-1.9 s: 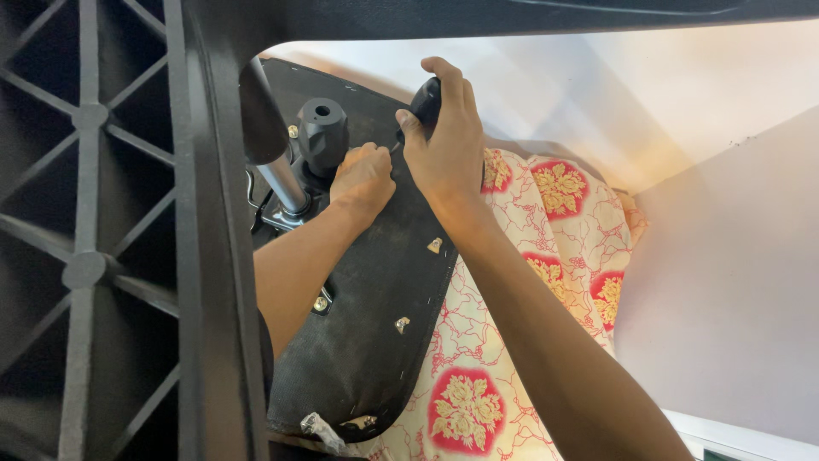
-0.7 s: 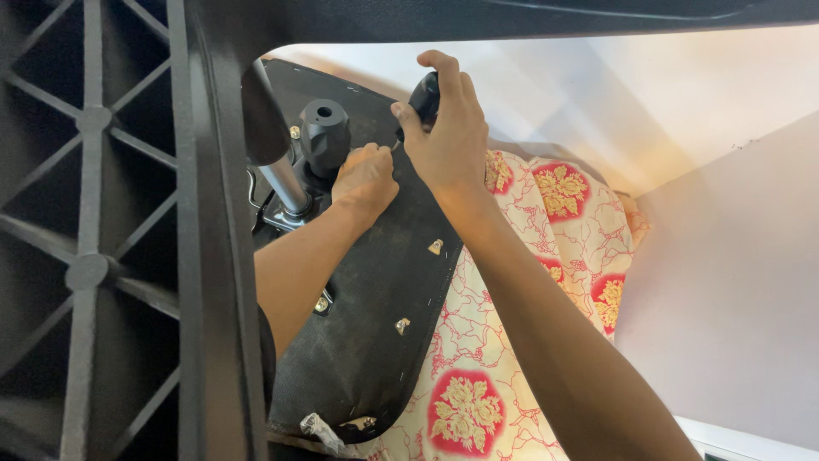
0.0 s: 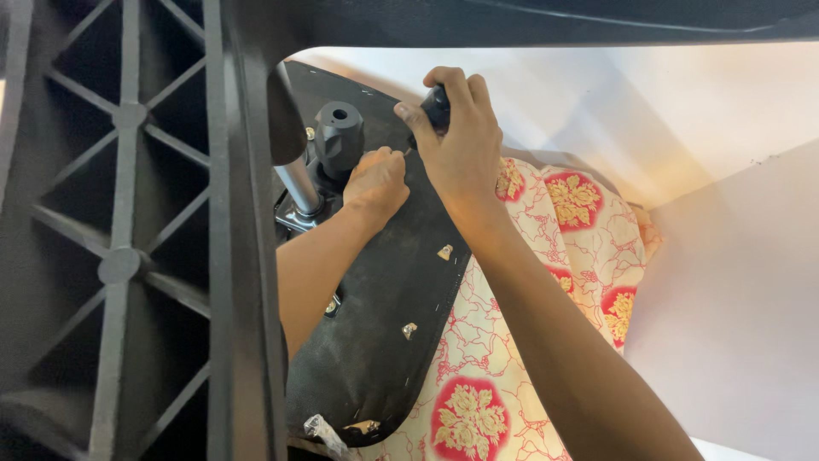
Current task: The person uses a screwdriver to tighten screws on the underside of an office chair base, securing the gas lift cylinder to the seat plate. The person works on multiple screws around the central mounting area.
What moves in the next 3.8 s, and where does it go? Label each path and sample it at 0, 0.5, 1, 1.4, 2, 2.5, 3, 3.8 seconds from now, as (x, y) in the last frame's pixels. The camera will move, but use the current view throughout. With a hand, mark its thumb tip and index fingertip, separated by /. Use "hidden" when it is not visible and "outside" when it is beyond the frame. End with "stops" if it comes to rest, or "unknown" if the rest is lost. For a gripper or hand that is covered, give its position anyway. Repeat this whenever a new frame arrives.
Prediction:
black-handled screwdriver: (434, 111) (428, 96) (422, 98) (418, 101) (415, 97) (415, 91) (422, 100) (434, 102)
left hand: (395, 182)/(397, 172) (395, 177)/(396, 170) (395, 179)/(396, 166) (400, 178)/(399, 164) (395, 174)/(396, 161) (396, 175)/(394, 161) (396, 171)/(395, 159) (401, 165)/(397, 164)
right hand: (398, 103)/(428, 78) (413, 102)/(430, 51) (395, 103)/(422, 61) (416, 116)/(427, 46) (389, 98)/(419, 64) (403, 105)/(416, 42) (392, 99)/(426, 83) (410, 100)/(442, 73)

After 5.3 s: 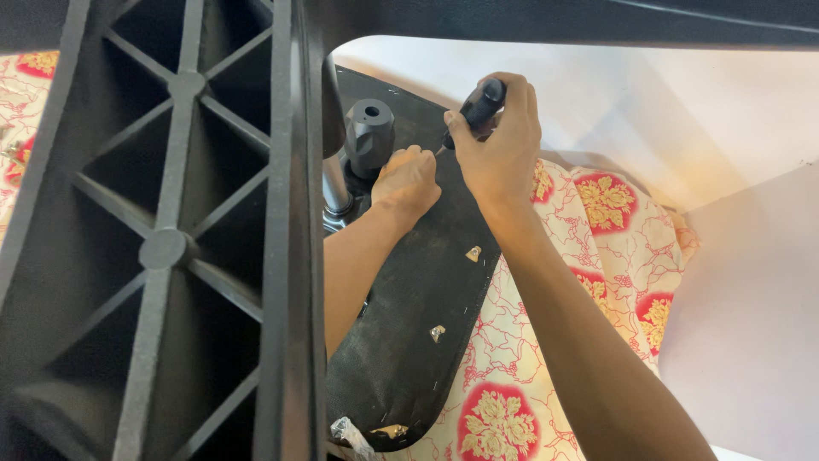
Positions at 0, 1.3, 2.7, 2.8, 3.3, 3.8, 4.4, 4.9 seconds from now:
left hand: (428, 181)/(425, 172) (435, 168)/(428, 169) (429, 177)/(430, 166) (434, 174)/(431, 165) (440, 166)/(429, 168) (433, 172)/(432, 171) (431, 176)/(431, 164) (437, 169)/(428, 163)
right hand: (451, 114)/(486, 86) (441, 111)/(472, 81) (460, 114)/(494, 61) (456, 116)/(487, 66) (444, 108)/(473, 79) (449, 101)/(488, 83) (457, 124)/(459, 75) (451, 112)/(481, 82)

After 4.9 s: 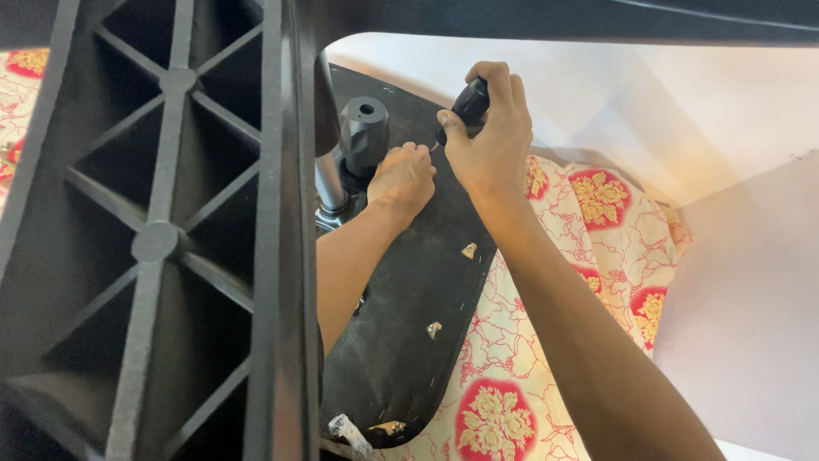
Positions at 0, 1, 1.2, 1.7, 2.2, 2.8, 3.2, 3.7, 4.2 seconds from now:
black-handled screwdriver: (467, 106) (458, 104) (457, 103) (457, 100) (463, 99) (454, 85) (457, 85) (469, 89) (463, 88)
right hand: (443, 112)/(473, 82) (449, 118)/(453, 66) (450, 117)/(453, 72) (439, 106)/(459, 68) (444, 101)/(472, 66) (452, 102)/(451, 51) (446, 100)/(455, 53) (453, 96)/(478, 58) (444, 93)/(474, 59)

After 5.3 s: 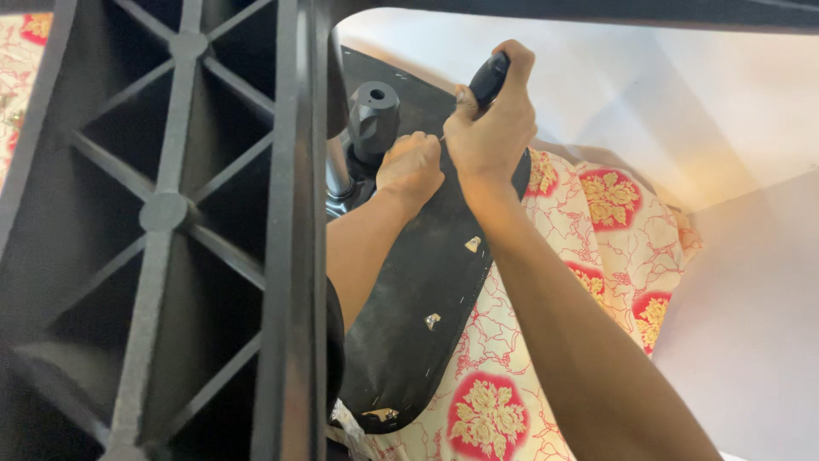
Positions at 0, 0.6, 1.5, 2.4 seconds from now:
black-handled screwdriver: (484, 86) (468, 90) (496, 141) (490, 172)
left hand: (429, 165)/(431, 155) (439, 168)/(432, 161) (441, 191)/(432, 195) (434, 208)/(432, 209)
right hand: (465, 88)/(498, 53) (447, 96)/(484, 59) (477, 136)/(512, 110) (467, 161)/(485, 161)

